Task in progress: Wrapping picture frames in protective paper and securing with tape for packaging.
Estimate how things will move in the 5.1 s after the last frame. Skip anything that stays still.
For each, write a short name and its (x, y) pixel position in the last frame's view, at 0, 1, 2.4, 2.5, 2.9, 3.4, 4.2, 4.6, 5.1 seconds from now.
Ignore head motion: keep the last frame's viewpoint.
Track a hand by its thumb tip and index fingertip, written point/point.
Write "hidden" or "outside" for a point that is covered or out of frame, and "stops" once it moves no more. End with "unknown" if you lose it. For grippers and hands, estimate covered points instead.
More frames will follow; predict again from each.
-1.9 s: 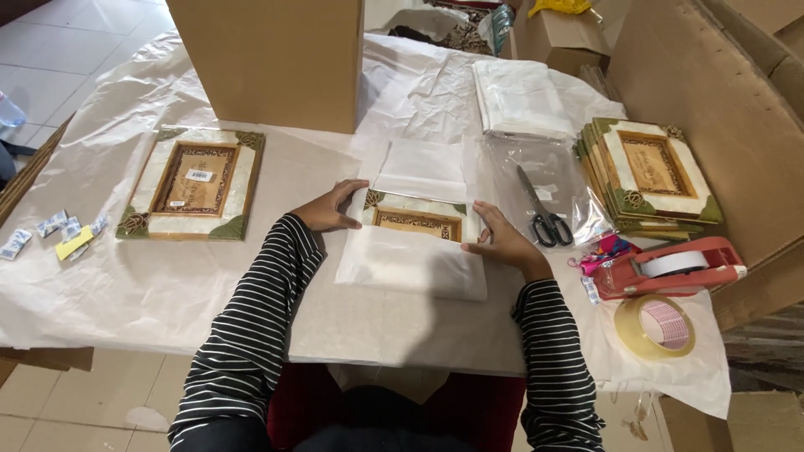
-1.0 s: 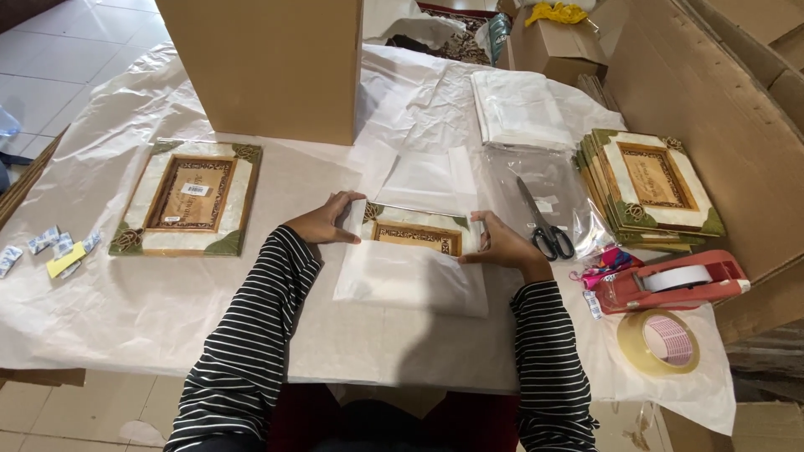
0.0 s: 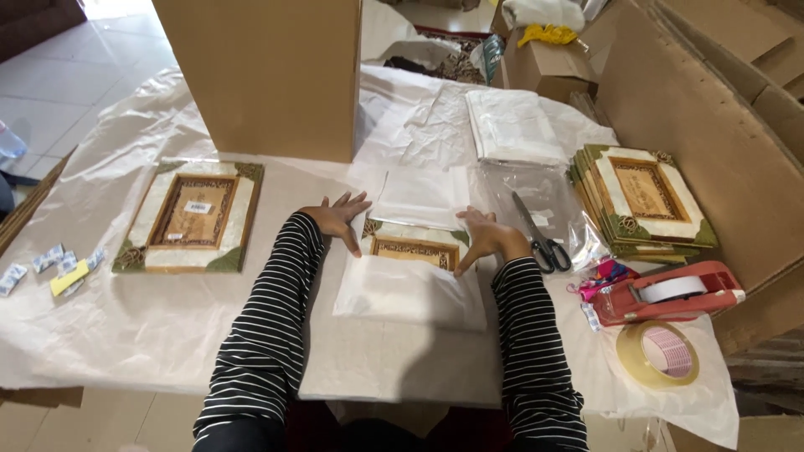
left hand: (365, 257)/(370, 202) (352, 260)/(378, 198) (357, 244)/(386, 206) (357, 251)/(385, 202) (366, 236)/(385, 192) (367, 260)/(367, 211) (372, 260)/(370, 219) (371, 258)/(368, 211) (371, 255)/(376, 223)
right hand: (453, 280)/(458, 217) (459, 269)/(457, 208) (440, 192)/(460, 181) (459, 203)/(465, 199) (470, 232)/(477, 237) (470, 228)/(467, 227) (477, 231)/(491, 210) (474, 229)/(478, 217) (483, 246)/(480, 238)

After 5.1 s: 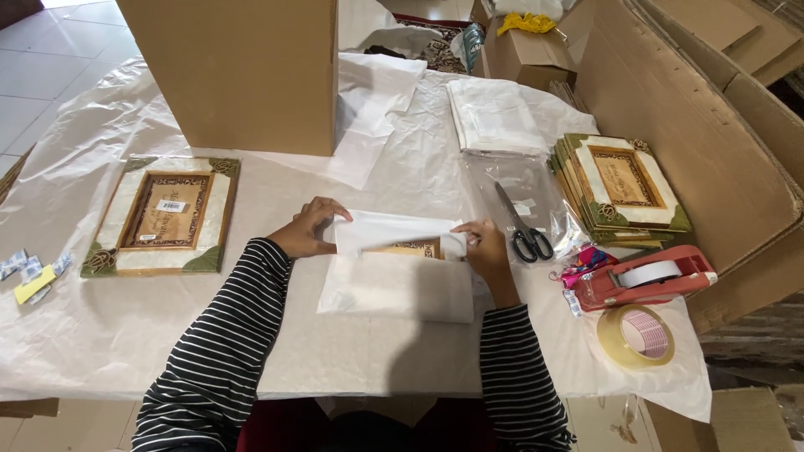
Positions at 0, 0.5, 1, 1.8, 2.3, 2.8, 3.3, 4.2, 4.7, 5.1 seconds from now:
left hand: (344, 253)/(348, 219) (336, 254)/(341, 249) (334, 250)/(343, 247) (334, 257)/(342, 250) (335, 257)/(343, 250) (336, 256)/(343, 253) (335, 260)/(342, 261) (346, 279)/(343, 264) (343, 275)/(340, 268) (341, 273)/(338, 273)
right hand: (458, 240)/(456, 231) (468, 256)/(453, 252) (458, 275)/(454, 253) (462, 271)/(453, 253) (465, 267)/(455, 250) (466, 269)/(459, 262) (464, 270)/(459, 269) (448, 282)/(461, 266) (460, 275)/(461, 271) (458, 277)/(460, 277)

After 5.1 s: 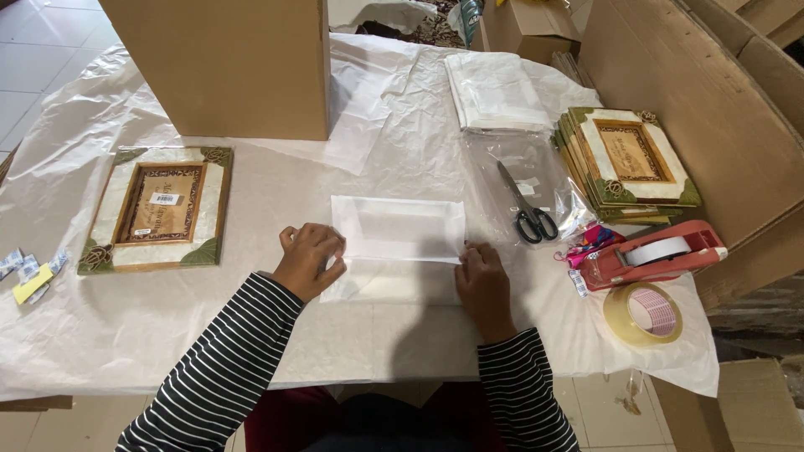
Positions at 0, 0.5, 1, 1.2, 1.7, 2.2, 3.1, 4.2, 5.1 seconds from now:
right hand: (460, 261)/(462, 260) (460, 264)/(462, 265) (455, 251)/(471, 237) (456, 252)/(473, 234) (457, 247)/(470, 229) (462, 250)/(460, 228) (465, 210)/(460, 207) (457, 247)/(468, 235) (461, 264)/(464, 255)

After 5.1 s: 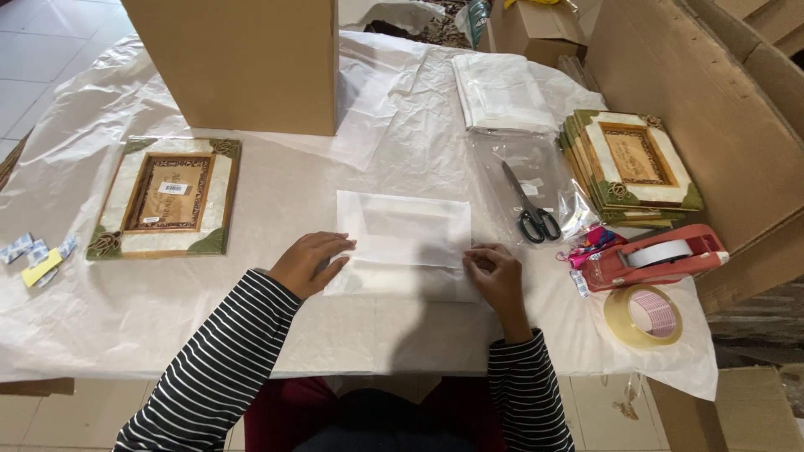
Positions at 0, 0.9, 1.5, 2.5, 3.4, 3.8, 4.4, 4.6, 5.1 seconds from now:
right hand: (464, 261)/(466, 252) (467, 265)/(475, 262) (466, 266)/(463, 248) (621, 264)/(620, 267) (633, 253)/(626, 252) (619, 247)/(613, 248) (619, 249)/(606, 251) (611, 250)/(605, 249) (600, 250)/(597, 251)

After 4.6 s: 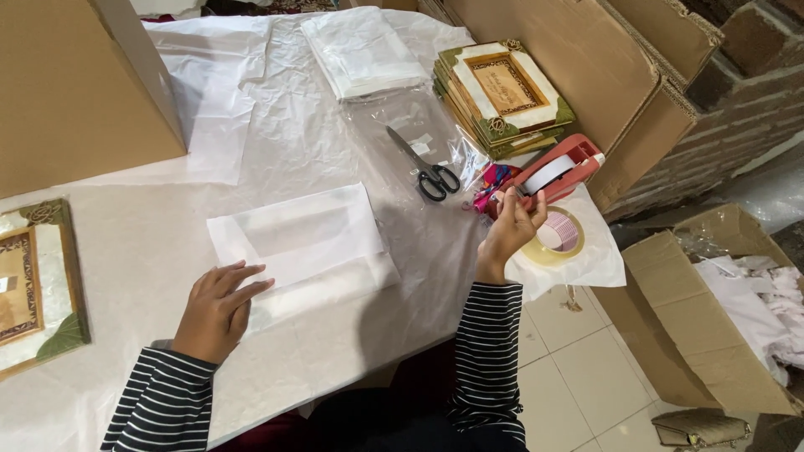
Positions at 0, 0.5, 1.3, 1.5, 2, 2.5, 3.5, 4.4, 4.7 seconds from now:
right hand: (507, 188)/(503, 188) (497, 192)/(495, 193) (499, 201)/(528, 202) (484, 205)/(503, 205) (490, 222)/(492, 218) (527, 227)/(520, 228) (507, 192)/(508, 204) (510, 195)/(509, 205) (517, 187)/(514, 187)

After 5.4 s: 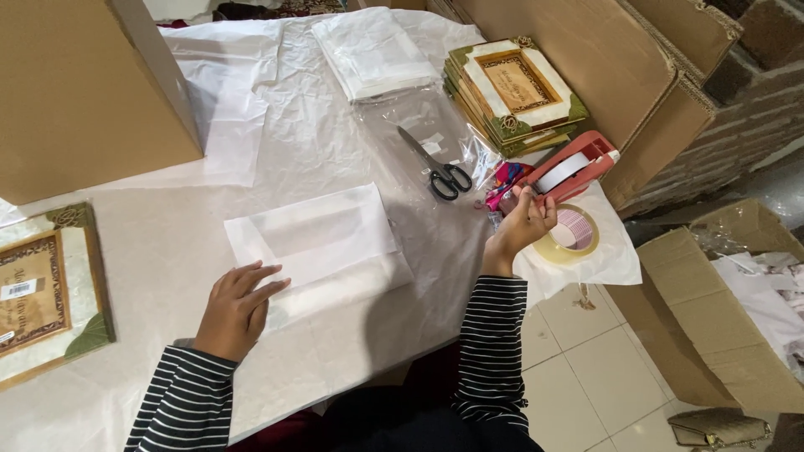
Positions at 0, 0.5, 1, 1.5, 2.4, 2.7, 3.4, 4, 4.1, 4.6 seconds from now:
right hand: (528, 187)/(521, 187) (519, 188)/(517, 189) (517, 189)/(512, 199) (520, 190)/(515, 196) (519, 191)/(514, 193) (522, 192)/(516, 193) (522, 191)/(513, 193) (524, 194)/(514, 194) (524, 194)/(514, 193) (498, 187)/(503, 180)

